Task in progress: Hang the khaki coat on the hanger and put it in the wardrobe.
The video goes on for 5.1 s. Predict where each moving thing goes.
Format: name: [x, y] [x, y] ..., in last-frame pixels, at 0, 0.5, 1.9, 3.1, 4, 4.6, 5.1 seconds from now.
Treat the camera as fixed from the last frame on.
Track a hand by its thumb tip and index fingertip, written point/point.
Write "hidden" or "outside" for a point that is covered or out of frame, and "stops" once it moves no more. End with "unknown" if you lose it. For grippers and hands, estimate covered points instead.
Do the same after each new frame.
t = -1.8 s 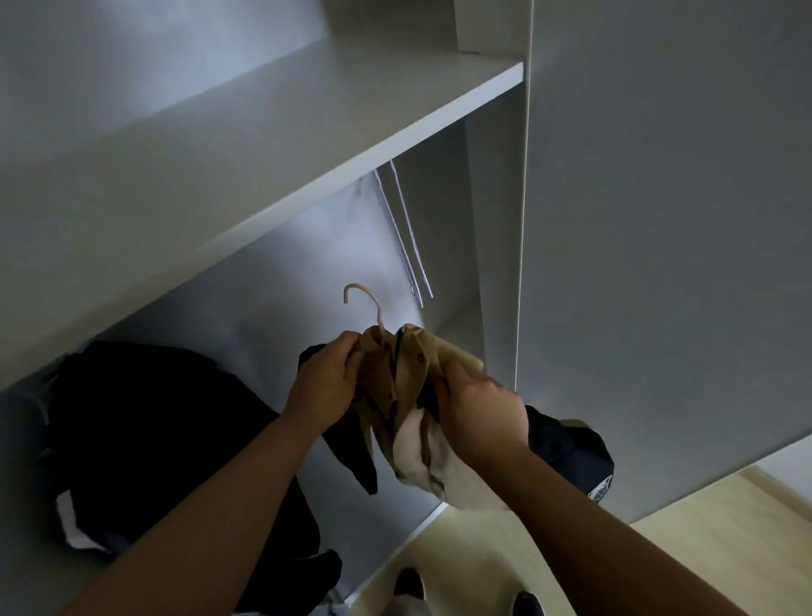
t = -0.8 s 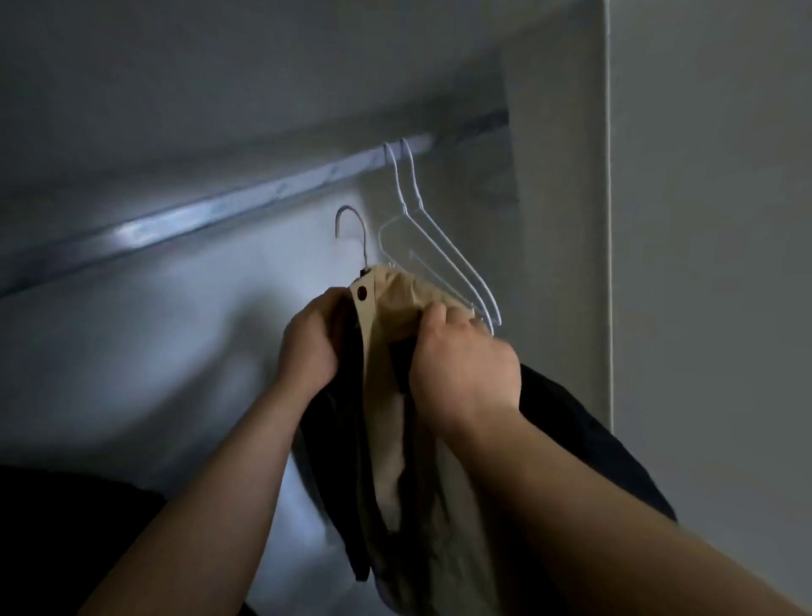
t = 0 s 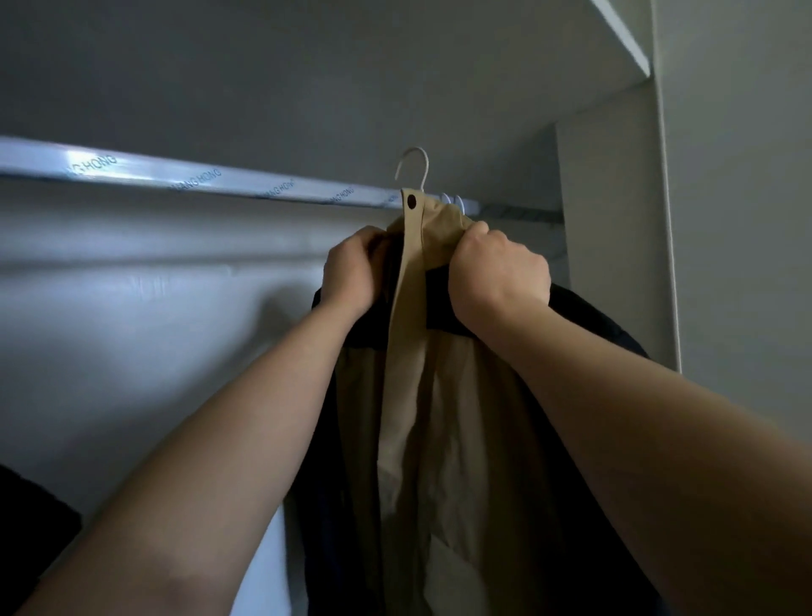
khaki and black coat: [425, 470] [433, 497] [470, 440] [486, 452] [484, 494] [487, 518] [494, 522]
pale pink wire hanger: [421, 189] [414, 229] [414, 245] [414, 245] hidden hidden hidden
left hand: [383, 243]/[394, 244] [371, 270]/[378, 273] [451, 575]/[438, 581] outside outside outside outside
right hand: [480, 247]/[475, 247] [474, 273]/[470, 271] outside outside outside outside outside

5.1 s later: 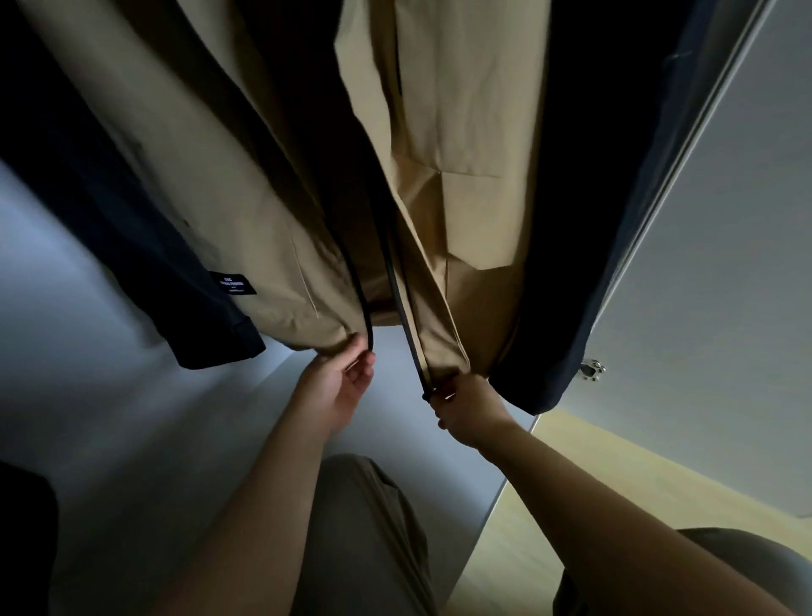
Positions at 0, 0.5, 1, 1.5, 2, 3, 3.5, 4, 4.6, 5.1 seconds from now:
khaki and black coat: [412, 133] [409, 156] [371, 166] [371, 178] [373, 179] [358, 191] [361, 200] [365, 205] [357, 204] [373, 198]
left hand: [365, 340]/[364, 342] [387, 366]/[386, 372] [388, 366]/[385, 369] [378, 363]/[377, 366] [382, 371]/[378, 371] [375, 371]/[380, 376] [374, 370]/[379, 377] [371, 372]/[371, 385] [370, 371]/[373, 378] [368, 376]/[375, 379]
right hand: [432, 395]/[436, 403] [421, 402]/[419, 406] [394, 393]/[394, 390] [387, 384]/[386, 384] [389, 378]/[390, 378] [390, 392]/[387, 383] [391, 371]/[380, 393] [390, 383]/[382, 393] [389, 365]/[413, 383] [386, 407]/[386, 375]

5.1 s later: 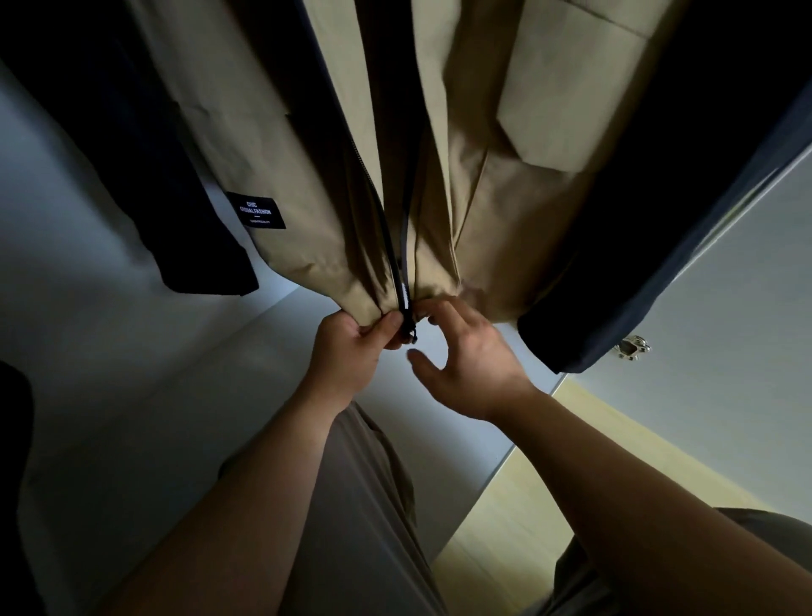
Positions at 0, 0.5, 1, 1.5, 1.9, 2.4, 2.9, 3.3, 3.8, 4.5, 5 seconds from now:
khaki and black coat: [438, 95] [439, 111] [444, 107] [452, 84] outside outside outside outside outside outside outside
left hand: [394, 315]/[401, 320] [399, 317]/[406, 327] [400, 318]/[396, 334] [405, 298]/[404, 308] [388, 292]/[361, 320] [391, 248]/[378, 265] [364, 149]/[378, 176] outside/[385, 28] outside outside unknown
right hand: [412, 351]/[416, 317] [427, 324]/[430, 320] [443, 297]/[445, 292] [453, 292]/[442, 276] [450, 232]/[442, 219] [421, 206]/[414, 213] [429, 112]/[412, 136] outside outside unknown

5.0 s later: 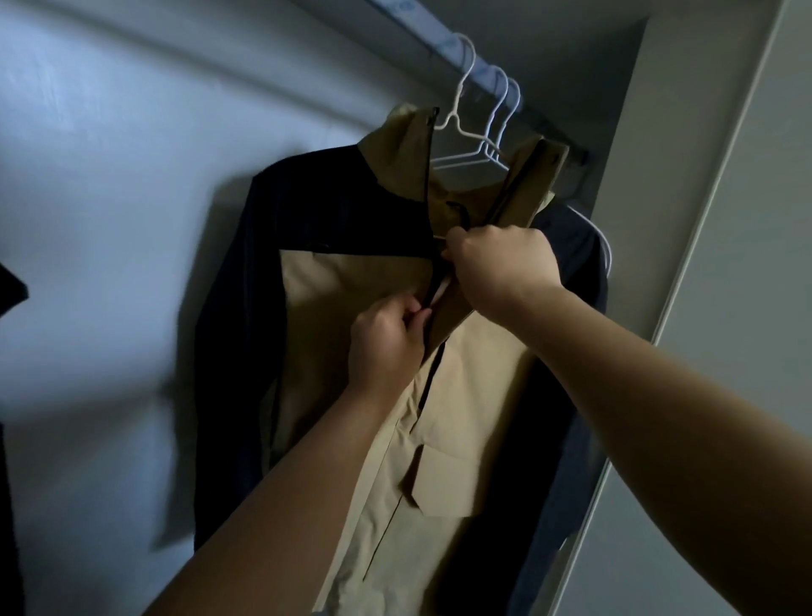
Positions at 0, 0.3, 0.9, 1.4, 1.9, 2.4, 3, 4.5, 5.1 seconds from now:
khaki and black coat: [419, 394] [415, 398] [408, 391] [409, 388] [417, 380] [414, 351] [418, 352] [401, 382] [402, 437]
left hand: [423, 310]/[416, 315] [435, 283]/[418, 291] [430, 281]/[419, 287] [425, 296]/[419, 302] [431, 145]/[441, 131] [445, 143]/[453, 141] [438, 132]/[444, 139] [330, 573]/[340, 575] [354, 580]/[336, 586]
right hand: [457, 254]/[465, 259] [450, 261]/[458, 258] [495, 188]/[490, 195] [519, 117]/[522, 119] [534, 153]/[504, 133] [464, 159]/[468, 142] [454, 146]/[462, 149] outside [389, 593]/[370, 593]

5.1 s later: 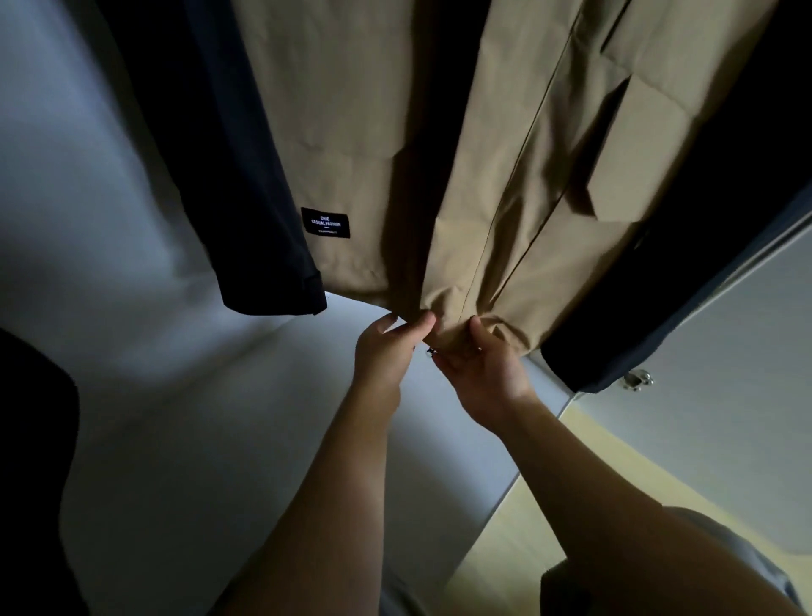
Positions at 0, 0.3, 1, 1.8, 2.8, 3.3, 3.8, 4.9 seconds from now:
khaki and black coat: [488, 127] [481, 150] [477, 166] [469, 174] [463, 179] [453, 152] outside outside
left hand: [426, 311]/[402, 316] [438, 326]/[426, 329] [442, 315]/[425, 328] [438, 319]/[416, 334] [432, 318]/[404, 336] [406, 317]/[395, 326] [494, 199]/[499, 202] unknown
right hand: [469, 323]/[444, 322] [465, 331]/[448, 327] [448, 333]/[436, 336] [439, 331]/[429, 336] [439, 325]/[432, 324] [445, 339]/[437, 343] [602, 144]/[611, 113] unknown

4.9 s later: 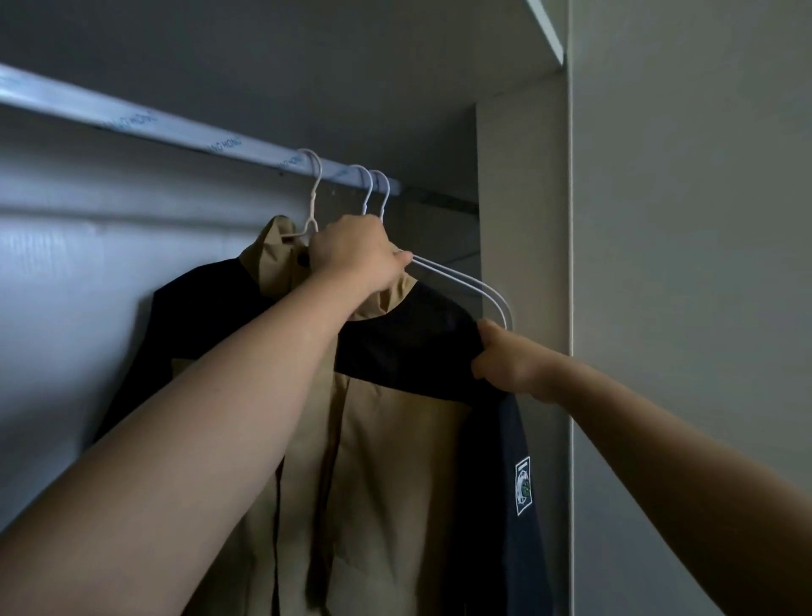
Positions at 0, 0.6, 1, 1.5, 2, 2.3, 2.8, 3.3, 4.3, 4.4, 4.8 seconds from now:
khaki and black coat: [343, 476] [378, 462] [375, 468] [332, 467] [354, 470] [346, 469] [331, 462] [323, 441] [321, 435] stops
left hand: [407, 241]/[372, 252] [413, 251]/[365, 269] [388, 319]/[359, 302] [364, 315]/[353, 298] [440, 276]/[445, 279] [434, 285]/[440, 283] [300, 236]/[302, 227] [165, 300]/[172, 295] [83, 402]/[114, 374] [109, 357]/[136, 343] [180, 297]/[186, 289]
right hand: [477, 366]/[465, 339] [476, 293]/[488, 310] [467, 331]/[489, 335] [463, 412]/[464, 390] [499, 342]/[494, 327] [496, 356]/[491, 345] [396, 321]/[388, 281] [238, 265]/[239, 252] [211, 268]/[214, 277] [212, 271]/[209, 270] [218, 275]/[207, 268]

